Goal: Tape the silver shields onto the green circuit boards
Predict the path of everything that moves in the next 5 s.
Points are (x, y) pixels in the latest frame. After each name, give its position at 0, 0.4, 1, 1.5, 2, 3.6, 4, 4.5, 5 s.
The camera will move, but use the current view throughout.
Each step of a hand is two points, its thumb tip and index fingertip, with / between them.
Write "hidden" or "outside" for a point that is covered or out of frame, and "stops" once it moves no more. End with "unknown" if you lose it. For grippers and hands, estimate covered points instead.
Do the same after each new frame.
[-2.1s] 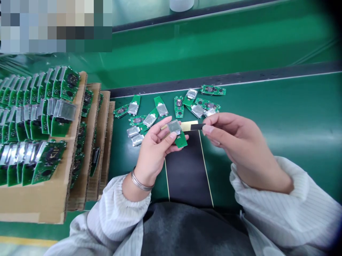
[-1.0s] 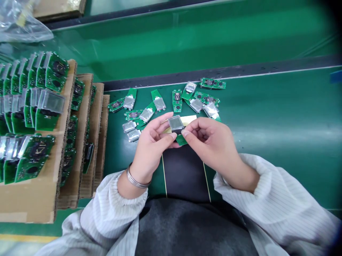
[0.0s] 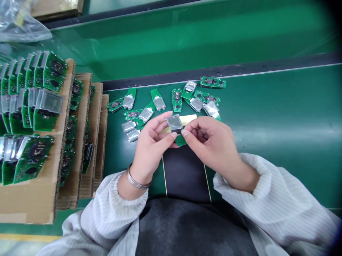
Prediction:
green circuit board with silver shield: (177, 130) (177, 131) (180, 133) (180, 133) (180, 133) (176, 133) (181, 134) stops
small black tape strip: (178, 132) (178, 133) (180, 136) (181, 136) (181, 135) hidden (181, 138) stops
left hand: (181, 132)/(173, 113) (180, 134)/(173, 113) (184, 137)/(177, 114) (184, 135)/(176, 114) (185, 135)/(176, 114) (181, 142)/(174, 115) (183, 139)/(178, 115) (185, 138)/(181, 115) (185, 138)/(178, 112)
right hand: (187, 133)/(187, 137) (186, 135)/(187, 138) (188, 137)/(191, 144) (188, 136)/(191, 144) (189, 136)/(191, 143) (196, 130)/(191, 124) (177, 142)/(181, 133) (178, 141)/(185, 138) (181, 140)/(186, 135)

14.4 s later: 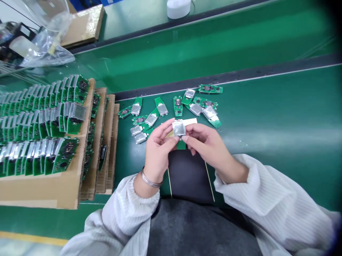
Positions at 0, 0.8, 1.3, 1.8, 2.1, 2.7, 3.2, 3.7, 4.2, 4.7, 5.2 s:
green circuit board with silver shield: (180, 133) (142, 148) (143, 141) (137, 145) stops
left hand: (180, 136)/(174, 119) (139, 153)/(143, 146) (139, 144)/(147, 138) (162, 136)/(166, 130) (178, 131)/(176, 115) (179, 130)/(172, 125) (178, 132)/(172, 128) (178, 131)/(171, 127) (183, 136)/(172, 126) stops
right hand: (180, 137)/(181, 136) (182, 139)/(178, 136) (182, 138)/(179, 135) (199, 123)/(193, 123) (193, 122)/(190, 127) (184, 132)/(183, 131) (183, 133)/(187, 134) (186, 135)/(188, 137) (189, 133)/(190, 133) (190, 131)/(189, 137) (189, 132)/(188, 133)

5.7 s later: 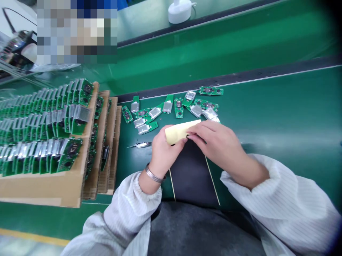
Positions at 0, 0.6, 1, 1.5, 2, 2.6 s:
green circuit board with silver shield: (148, 128) (148, 128) (148, 127) (148, 114) (181, 133) (164, 133)
small black tape strip: (190, 135) (188, 134) (191, 127) (191, 126) (195, 131) (182, 130)
left hand: (183, 139)/(175, 128) (184, 145)/(175, 120) (143, 130)/(144, 129) (148, 122)/(150, 119) (183, 136)/(184, 123) (178, 134)/(169, 119)
right hand: (191, 133)/(188, 137) (191, 131)/(190, 133) (190, 129)/(192, 127) (192, 128)/(194, 127) (193, 135)/(204, 119) (192, 135)/(187, 129)

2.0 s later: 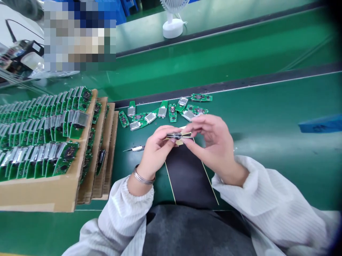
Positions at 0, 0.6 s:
green circuit board with silver shield: (174, 136) (159, 137)
small black tape strip: (186, 134) (175, 133)
left hand: (177, 139)/(178, 127) (172, 137)/(164, 124)
right hand: (186, 138)/(193, 123) (184, 137)/(180, 133)

